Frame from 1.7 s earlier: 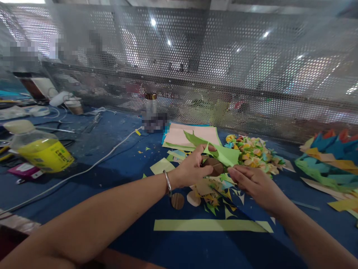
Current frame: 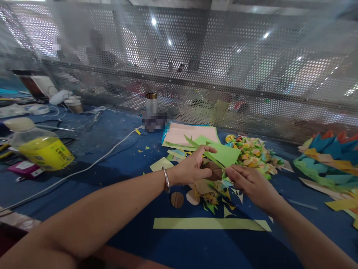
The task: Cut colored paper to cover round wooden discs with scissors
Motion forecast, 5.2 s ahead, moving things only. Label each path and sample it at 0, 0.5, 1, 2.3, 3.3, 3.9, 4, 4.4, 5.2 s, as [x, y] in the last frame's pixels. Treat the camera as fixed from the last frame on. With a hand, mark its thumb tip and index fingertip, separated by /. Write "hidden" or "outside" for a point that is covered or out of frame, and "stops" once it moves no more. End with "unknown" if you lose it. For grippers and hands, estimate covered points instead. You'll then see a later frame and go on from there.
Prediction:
scissors: [224, 171] [234, 170] [237, 169] [231, 169] stops
green paper sheet: [217, 151] [206, 148] stops
left hand: [215, 176]/[217, 154] [220, 182]/[220, 154] [228, 174]/[224, 170] [228, 170]/[223, 173] [225, 172]/[220, 175] [226, 175]/[220, 176] [225, 176]/[219, 177] [222, 177]/[221, 177] [223, 177]/[217, 176]
right hand: [224, 168]/[236, 183] [222, 173]/[225, 177] [224, 170]/[226, 173] [231, 169]/[240, 185] stops

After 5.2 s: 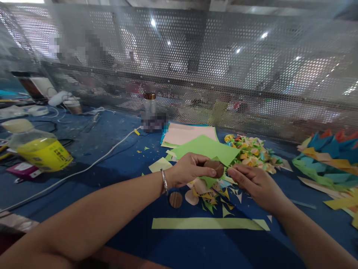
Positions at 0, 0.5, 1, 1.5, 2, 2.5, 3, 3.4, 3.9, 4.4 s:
scissors: [228, 168] [227, 170] [226, 172] [223, 176] [231, 168] [239, 171] [231, 177] [221, 191] [218, 196] [219, 202]
round wooden disc: [214, 169] [214, 172] [214, 175] [211, 177] [212, 177] [200, 179] [194, 177] hidden hidden hidden
left hand: [222, 176]/[215, 176] [221, 179]/[216, 178] [218, 183]/[219, 181] [211, 185]/[218, 184] [214, 185]/[217, 176] [202, 196]/[204, 184] [193, 188]/[197, 175] [194, 183]/[192, 171] [190, 178]/[189, 167] [199, 168]/[197, 168]
right hand: [227, 169]/[240, 184] [226, 173]/[243, 186] [225, 174]/[241, 189] [223, 177]/[236, 191] [228, 170]/[241, 184] [227, 170]/[243, 180] [219, 177]/[236, 183] [211, 193]/[227, 199] [212, 199]/[227, 205] [211, 193]/[225, 203]

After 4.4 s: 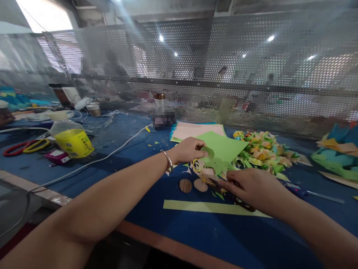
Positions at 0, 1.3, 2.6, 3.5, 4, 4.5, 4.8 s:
scissors: [228, 190] [233, 196] stops
green paper circle: hidden [222, 161] [222, 160] [222, 160] [222, 161] [223, 166] [220, 171]
left hand: [207, 157]/[205, 158] [219, 165]/[218, 173] [223, 167]/[219, 170] [222, 168]/[223, 156] [220, 169]/[218, 157] [224, 162]/[220, 154] [218, 172]/[221, 169]
right hand: [220, 181]/[235, 191] [227, 166]/[231, 171] [223, 163]/[229, 170] [224, 166]/[229, 173] [230, 168]/[233, 173] [231, 172]/[236, 176] [230, 173]/[234, 176]

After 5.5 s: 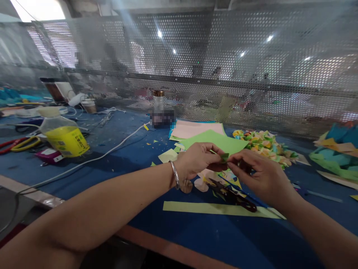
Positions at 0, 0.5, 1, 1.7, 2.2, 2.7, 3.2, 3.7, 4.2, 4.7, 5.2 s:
green paper circle: [224, 157] [226, 160] [226, 161] [227, 163] [226, 161] [229, 162] [227, 160] [226, 160] [228, 161] [219, 168] [216, 167]
left hand: [223, 160]/[223, 156] [224, 160]/[226, 163] [223, 164]/[228, 167] [224, 166]/[223, 172] [228, 170]/[224, 170] [229, 167]/[231, 171] [232, 164]/[224, 169] [232, 172]/[222, 169] [230, 167]/[221, 172] [208, 180]/[203, 174] [203, 194]/[200, 179]
right hand: [230, 163]/[228, 168] [230, 162]/[231, 163] [228, 162]/[230, 164] [228, 162]/[231, 167] [226, 163]/[233, 168] [231, 160]/[234, 167] [227, 160]/[233, 168] [228, 161]/[235, 172] [231, 159]/[234, 171] [223, 166]/[229, 176] [221, 169]/[226, 177]

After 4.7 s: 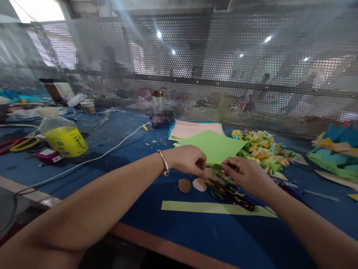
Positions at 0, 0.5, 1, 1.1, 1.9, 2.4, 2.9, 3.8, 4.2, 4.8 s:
pale pink paper circle: [200, 185] [201, 186] [201, 186] [201, 186] [214, 157] [218, 157] [218, 159] [221, 159] [221, 157] [223, 157]
left hand: [207, 180]/[201, 174] [202, 193]/[198, 179] [200, 192]/[193, 180] [199, 191]/[194, 182] [215, 158]/[214, 157] [220, 159]/[220, 166] [216, 169]/[217, 170] [221, 166]/[216, 172] [217, 161]/[218, 163] [223, 161]/[222, 165]
right hand: [221, 165]/[227, 175] [220, 169]/[224, 177] [220, 168]/[229, 176] [220, 168]/[229, 176] [221, 166]/[220, 164] [224, 164]/[222, 166] [224, 162]/[226, 166] [223, 161]/[224, 162] [223, 162]/[224, 164] [225, 160]/[228, 166]

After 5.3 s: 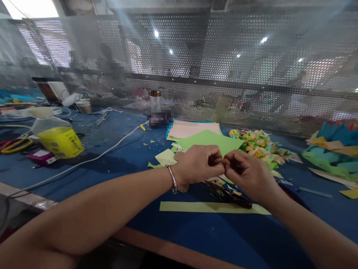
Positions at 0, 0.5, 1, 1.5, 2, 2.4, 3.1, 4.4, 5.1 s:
left hand: [222, 166]/[215, 166] [218, 165]/[213, 164] [222, 166]/[224, 164] [219, 160]/[216, 156] [220, 154]/[212, 156] [219, 155]/[217, 156] [220, 153]/[216, 155] [227, 161]/[224, 158] [222, 162]/[221, 160]
right hand: [224, 167]/[227, 170] [227, 166]/[231, 170] [225, 170]/[231, 173] [227, 164]/[226, 166] [222, 165]/[221, 165] [220, 165]/[219, 163] [221, 166]/[218, 163] [225, 158]/[226, 161] [225, 158]/[225, 160]

